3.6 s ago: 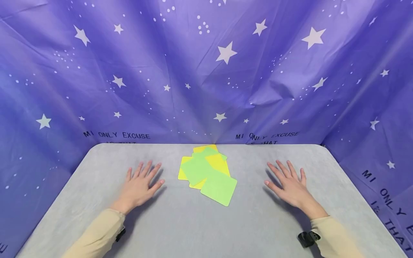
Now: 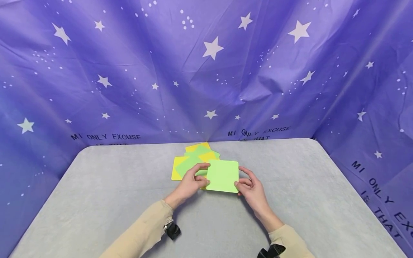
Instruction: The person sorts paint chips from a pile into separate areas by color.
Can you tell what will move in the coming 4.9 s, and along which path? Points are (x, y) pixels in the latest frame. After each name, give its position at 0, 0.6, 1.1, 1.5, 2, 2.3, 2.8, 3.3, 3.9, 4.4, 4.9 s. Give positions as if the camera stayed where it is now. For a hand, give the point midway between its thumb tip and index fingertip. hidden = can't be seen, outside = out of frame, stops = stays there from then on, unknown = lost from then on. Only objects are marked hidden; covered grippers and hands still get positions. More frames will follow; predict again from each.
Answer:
green paint chip: (223, 176) (231, 179) (239, 182) (243, 187) (253, 190) stops
left hand: (212, 174) (221, 178) (229, 181) (234, 186) (245, 190) (246, 191) (246, 191) (248, 190) (243, 191) (234, 190) (226, 187)
right hand: (240, 176) (249, 179) (256, 182) (261, 186) (270, 189) (269, 188) (269, 188) (269, 189) (268, 190) (266, 187) (256, 183)

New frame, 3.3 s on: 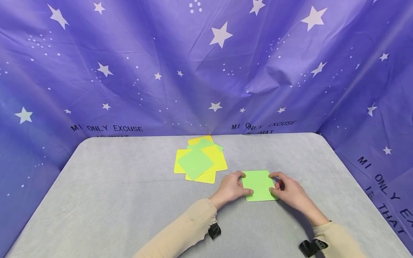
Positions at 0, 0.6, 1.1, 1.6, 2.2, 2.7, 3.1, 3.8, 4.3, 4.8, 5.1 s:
green paint chip: (196, 163) (196, 163) (196, 163) (196, 163) (196, 163) (196, 163) (196, 163) (197, 164) (206, 166) (211, 170) (215, 171)
left hand: (252, 185) (247, 186) (239, 185) (230, 182) (216, 179) (193, 173) (188, 171) (186, 169) (194, 171) (200, 172) (204, 173)
right hand: (273, 184) (273, 185) (271, 183) (260, 178) (243, 174) (226, 168) (216, 163) (211, 162) (220, 166) (226, 169) (230, 170)

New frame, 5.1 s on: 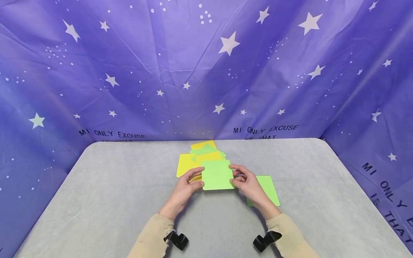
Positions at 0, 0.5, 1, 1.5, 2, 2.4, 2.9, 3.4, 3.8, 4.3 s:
green paint chip: (217, 175) (224, 176) (230, 178) (237, 179) (244, 181) (250, 182) (257, 186) (259, 189) stops
left hand: (206, 177) (213, 177) (220, 180) (227, 181) (234, 182) (240, 182) (247, 187) (250, 189) stops
right hand: (233, 175) (239, 177) (246, 179) (254, 180) (261, 182) (267, 182) (273, 186) (275, 189) stops

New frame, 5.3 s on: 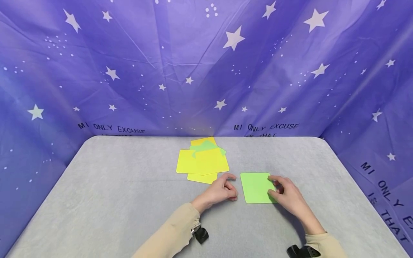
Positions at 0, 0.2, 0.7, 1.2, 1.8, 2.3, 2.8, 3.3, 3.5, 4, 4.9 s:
yellow paint chip: (212, 161) (212, 161) (212, 161) (212, 161) (212, 161) (211, 161) (214, 165) (214, 168) (212, 169) (207, 171) (183, 179)
left hand: (240, 187) (235, 184) (220, 179) (202, 171) (198, 167) (199, 164) (202, 166) (205, 169) (204, 170) (197, 173) (172, 180)
right hand: (273, 185) (269, 183) (255, 178) (244, 175) (233, 168) (227, 164) (230, 168) (229, 172) (228, 173) (221, 174) (197, 182)

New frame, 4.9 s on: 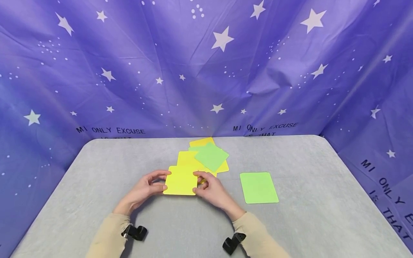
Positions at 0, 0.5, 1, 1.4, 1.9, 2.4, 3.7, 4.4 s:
yellow paint chip: (181, 181) (172, 191) (165, 196) stops
left hand: (171, 182) (161, 189) (155, 191) (154, 192) (155, 193) (165, 187) (204, 169) (212, 164)
right hand: (196, 183) (188, 191) (181, 198) (180, 199) (181, 199) (190, 195) (227, 162) (225, 153)

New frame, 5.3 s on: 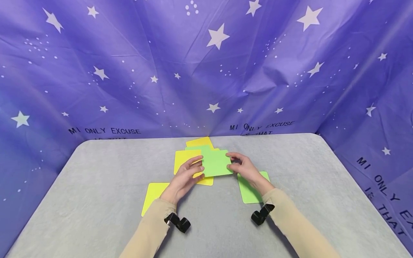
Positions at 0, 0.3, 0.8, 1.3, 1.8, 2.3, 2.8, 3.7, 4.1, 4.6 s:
green paint chip: (217, 163) (220, 166) (229, 171) (239, 175) (250, 181) (255, 186) stops
left hand: (205, 164) (209, 166) (218, 171) (229, 177) (240, 184) (246, 188) (247, 191) (236, 194) (226, 191) (211, 181)
right hand: (230, 161) (234, 164) (244, 170) (254, 174) (266, 180) (271, 184) (272, 186) (271, 181) (260, 180) (242, 179)

